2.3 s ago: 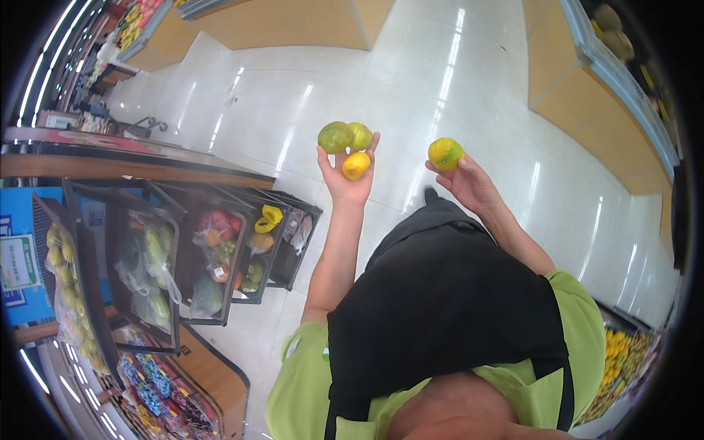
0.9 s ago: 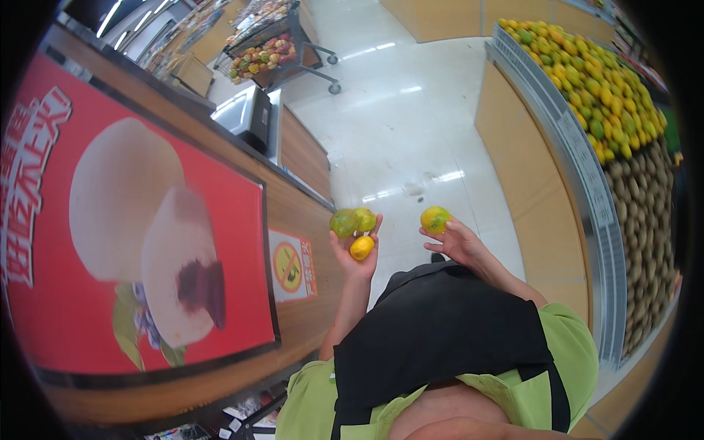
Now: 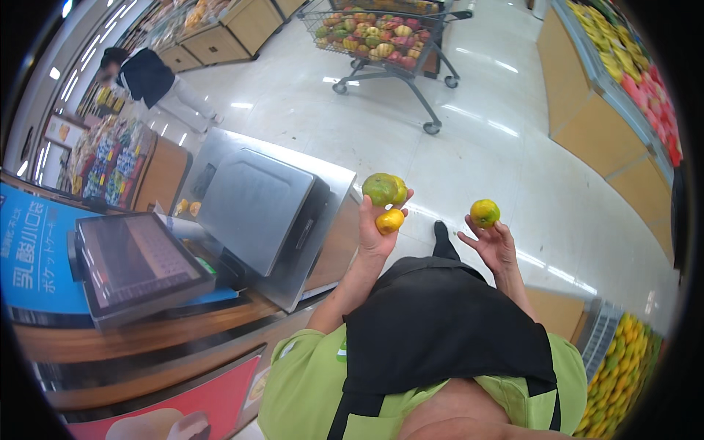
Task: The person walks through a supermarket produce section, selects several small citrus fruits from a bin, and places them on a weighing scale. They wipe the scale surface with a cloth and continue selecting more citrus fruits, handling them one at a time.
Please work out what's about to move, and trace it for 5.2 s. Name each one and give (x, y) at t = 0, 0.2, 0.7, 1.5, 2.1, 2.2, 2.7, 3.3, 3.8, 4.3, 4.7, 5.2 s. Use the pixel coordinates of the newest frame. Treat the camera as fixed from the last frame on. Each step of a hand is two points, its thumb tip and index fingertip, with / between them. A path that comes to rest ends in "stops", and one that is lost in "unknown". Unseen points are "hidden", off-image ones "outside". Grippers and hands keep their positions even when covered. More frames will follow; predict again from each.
large dark green citrus: (380, 188) (359, 142) (298, 102) (200, 128) (171, 172) (171, 179) (180, 177) (202, 163) (205, 166) (206, 164) (188, 165) (182, 163)
yellowish green citrus: (397, 190) (377, 128) (306, 81) (203, 116) (188, 144) (186, 148) (176, 170) (194, 153) (195, 155) (194, 156) (182, 154) (176, 152)
small orange citrus: (389, 221) (375, 203) (336, 175) (253, 199) (227, 217) (230, 209) (236, 186) (236, 186) (236, 186) (236, 186) (236, 186) hidden
yellow citrus with green patches: (484, 213) (442, 136) (337, 65) (240, 68) (195, 108) (190, 116) (187, 146) (213, 157) (211, 154) stops
gray and green cloth: hidden (203, 189) (203, 189) (203, 189) (203, 189) (203, 189) (203, 189) (203, 189) (203, 189) (205, 190) (184, 161) (165, 153)
left hand: (360, 195)/(386, 180) (346, 151)/(363, 138) (290, 109)/(299, 102) (197, 129)/(199, 133) (170, 172)/(173, 179) (169, 178)/(173, 185) (177, 173)/(182, 186) (205, 167)/(201, 167) (211, 170)/(201, 169) (212, 168)/(202, 168) (192, 171)/(184, 169) (185, 171)/(178, 164)
right hand: (495, 219)/(480, 205) (456, 137)/(436, 133) (345, 57)/(331, 67) (244, 60)/(237, 73) (194, 101)/(196, 113) (188, 109)/(191, 122) (185, 139)/(188, 152) (216, 151)/(210, 161) (202, 155)/(196, 170) (203, 184)/(200, 194) (181, 157)/(177, 166) (169, 146)/(162, 149)

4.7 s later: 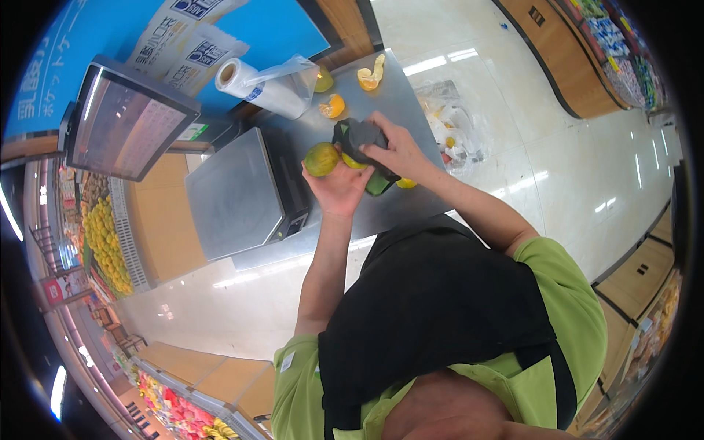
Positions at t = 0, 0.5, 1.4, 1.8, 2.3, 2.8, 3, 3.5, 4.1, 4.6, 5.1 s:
large dark green citrus: (321, 159) (339, 148) (338, 156) (346, 176) (358, 166) (363, 168) stops
yellowish green citrus: (353, 159) (379, 147) (377, 159) (366, 165) (337, 153) (330, 156) stops
yellow citrus with green patches: (406, 181) (406, 181) (406, 181) (406, 181) (406, 181) (406, 181) (409, 177) (404, 162) (411, 157) (375, 189) (338, 186)
gray and green cloth: (364, 146) (413, 119) (431, 127) (454, 129) (454, 147) (458, 149) (458, 148) (448, 156) (440, 136) (444, 101) (393, 116)
left hand: (304, 162)/(336, 143) (324, 146)/(355, 138) (324, 149)/(350, 151) (326, 168)/(360, 152) (364, 176)/(352, 156) (393, 193)/(402, 164) (398, 186)/(417, 167) (411, 174)/(403, 154) (414, 171)/(412, 140) (361, 177)/(373, 168) (334, 168)/(328, 164)
right hand: (364, 150)/(367, 128) (427, 134)/(409, 122) (448, 129)/(430, 115) (461, 120)/(454, 98) (462, 134)/(454, 117) (466, 136)/(460, 120) (468, 136)/(462, 119) (454, 151)/(450, 131) (444, 125)/(439, 114) (442, 95)/(445, 85) (373, 173)/(362, 147)

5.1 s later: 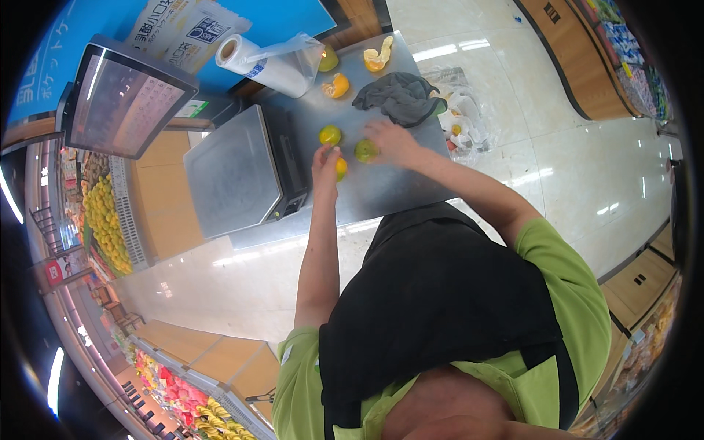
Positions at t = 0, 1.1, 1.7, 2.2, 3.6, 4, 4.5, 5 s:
large dark green citrus: (367, 151) (230, 257) (166, 264) (130, 235) hidden hidden hidden hidden
yellowish green citrus: (330, 136) (251, 295) (197, 313) (177, 289) (102, 145) (113, 91) (134, 33) outside
yellow citrus with green patches: (339, 167) (265, 309) (208, 320) (184, 293) (104, 142) (115, 85) (137, 28) outside
left hand: (335, 148)/(329, 145) (253, 301)/(251, 279) (202, 322)/(201, 308) (182, 294)/(182, 288) (105, 157)/(112, 146) (146, 127)/(153, 127) (138, 55)/(141, 54) outside
right hand: (375, 156)/(365, 129) (225, 235)/(222, 251) (161, 253)/(166, 263) (131, 238)/(130, 231) (105, 141)/(108, 142) (119, 77)/(117, 86) (143, 20)/(137, 28) outside

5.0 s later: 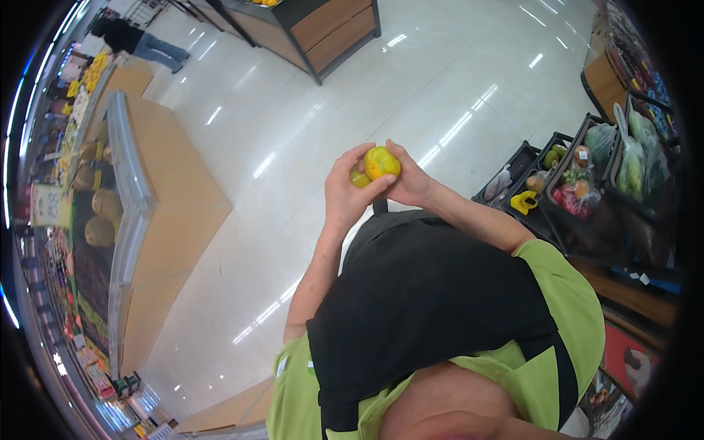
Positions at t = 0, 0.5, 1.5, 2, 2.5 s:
yellowish green citrus: (360, 176) (346, 49) hidden hidden hidden
yellow citrus with green patches: (382, 163) (361, 40) outside hidden hidden
left hand: (392, 177)/(372, 148) (355, 26)/(355, 32) outside (313, 5)/(318, 9) outside/(317, 0)
right hand: (389, 137)/(360, 163) (360, 26)/(338, 37) outside outside outside

